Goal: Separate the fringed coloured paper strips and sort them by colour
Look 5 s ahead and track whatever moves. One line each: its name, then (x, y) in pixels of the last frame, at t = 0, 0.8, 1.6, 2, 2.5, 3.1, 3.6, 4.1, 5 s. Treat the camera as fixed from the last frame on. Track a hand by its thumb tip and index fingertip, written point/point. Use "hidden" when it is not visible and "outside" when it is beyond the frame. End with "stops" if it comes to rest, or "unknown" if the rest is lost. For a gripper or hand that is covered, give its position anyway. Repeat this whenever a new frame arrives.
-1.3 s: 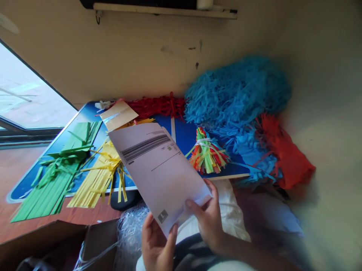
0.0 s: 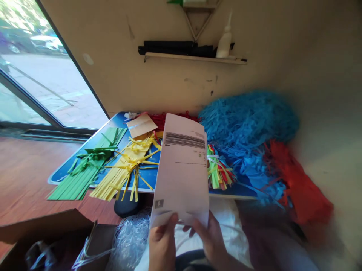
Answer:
white paper bag with colourful print: (183, 169) (217, 204) (213, 216) (213, 218) (210, 217) (211, 220) (214, 221) (210, 204) (210, 210)
left hand: (174, 216)/(174, 215) (194, 196)/(192, 180) (204, 200)/(205, 200) (204, 204)/(207, 203) (197, 213)/(199, 210) (202, 209)/(207, 207) (201, 210)/(206, 207) (176, 187)/(172, 190) (184, 192)/(179, 189)
right hand: (196, 225)/(189, 219) (232, 170)/(228, 170) (216, 196)/(208, 191) (214, 197)/(207, 197) (218, 197)/(213, 198) (213, 206)/(207, 201) (212, 207)/(206, 206) (244, 188)/(232, 187) (229, 189)/(227, 193)

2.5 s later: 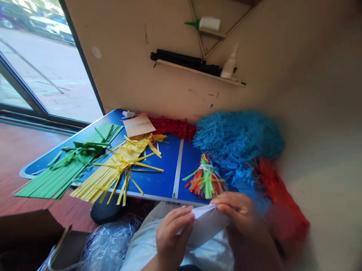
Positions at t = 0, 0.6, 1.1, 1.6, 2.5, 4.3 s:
white paper bag with colourful print: (205, 225) (207, 228) (210, 229) (206, 211) (206, 218) hidden
left hand: (191, 221)/(195, 217) (198, 216)/(203, 215) (197, 217)/(202, 214) (174, 192)/(168, 194) (180, 197)/(174, 194) unknown
right hand: (215, 205)/(210, 205) (211, 212)/(205, 208) (210, 214)/(203, 213) (240, 198)/(227, 195) (225, 197)/(222, 202) unknown

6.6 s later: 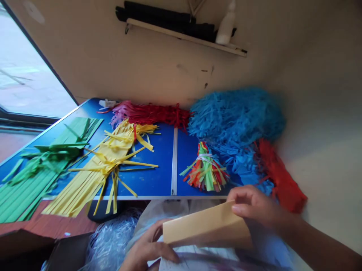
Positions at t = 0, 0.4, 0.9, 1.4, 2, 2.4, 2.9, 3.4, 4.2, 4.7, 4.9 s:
white paper bag with colourful print: (198, 260) outside outside outside outside (178, 264) (185, 263) (185, 251) (192, 217) stops
brown paper envelope: (206, 227) (203, 232) (156, 227) (153, 208) (179, 200) (181, 217) (179, 228) (164, 222) (173, 187) (177, 187) (178, 186)
left hand: (170, 264)/(178, 266) outside outside outside outside/(122, 258) (151, 251)/(154, 263) (157, 253)/(159, 268) (158, 247)/(151, 268) (164, 229)/(163, 232) (168, 233)/(166, 231) (169, 234)/(167, 232)
right hand: (230, 208)/(231, 212) (227, 212)/(228, 217) outside (140, 270)/(136, 260) (183, 176)/(182, 177) (178, 203)/(172, 190) (162, 217)/(163, 222) (162, 225)/(166, 223) (169, 231)/(174, 230) (175, 227)/(176, 230) (175, 227)/(176, 230)

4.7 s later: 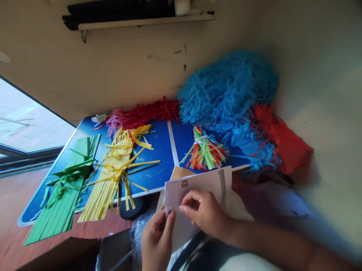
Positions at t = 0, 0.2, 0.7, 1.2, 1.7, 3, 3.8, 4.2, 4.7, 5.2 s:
white paper bag with colourful print: (197, 196) (197, 196) (194, 201) (194, 219) (194, 226) (168, 168) (174, 167) (180, 157) (199, 143) (200, 144)
brown paper envelope: (179, 174) (180, 173) (181, 174) (189, 185) (189, 188) (115, 173) stops
multicoloured bundle of paper tassels: (204, 150) (204, 150) (204, 150) (204, 150) (204, 150) (207, 151) (213, 164) (242, 155) (229, 172) (238, 183)
left hand: (176, 212)/(176, 211) (176, 212)/(177, 212) (176, 213)/(175, 222) (182, 218)/(184, 222) (185, 233)/(188, 211) (159, 193)/(162, 176) (169, 186)/(141, 185) (172, 172)/(177, 162) (210, 154)/(204, 154) (214, 152)/(210, 151)
right hand: (180, 206)/(182, 208) (181, 206)/(182, 209) (189, 202)/(194, 193) (181, 211)/(179, 204) (185, 222)/(183, 225) (194, 146)/(197, 128) (208, 154)/(204, 139) (225, 150)/(224, 127) (233, 180)/(228, 165) (225, 168)/(218, 154)

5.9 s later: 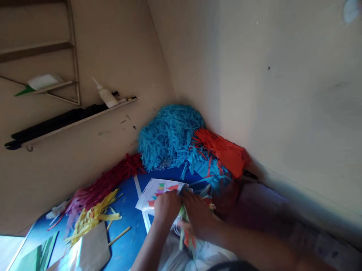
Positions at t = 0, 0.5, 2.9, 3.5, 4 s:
white paper bag with colourful print: (161, 196) (161, 199) (169, 207) (174, 209) (173, 208)
multicoloured bundle of paper tassels: (189, 224) (190, 210) hidden (193, 212) (193, 212)
left hand: (175, 196)/(174, 198) (177, 198)/(174, 200) (160, 194)/(156, 190) (155, 199)/(156, 194) unknown
right hand: (181, 221)/(181, 201) (189, 196)/(185, 196) unknown

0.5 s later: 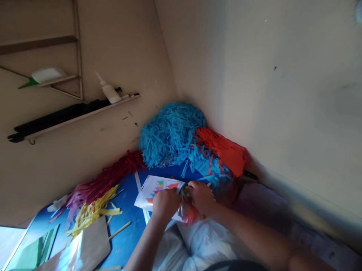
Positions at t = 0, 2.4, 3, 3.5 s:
white paper bag with colourful print: (161, 195) (169, 202) (173, 205) (172, 204)
left hand: (177, 194)/(173, 196) (160, 190)/(156, 186) (155, 195)/(156, 190) unknown

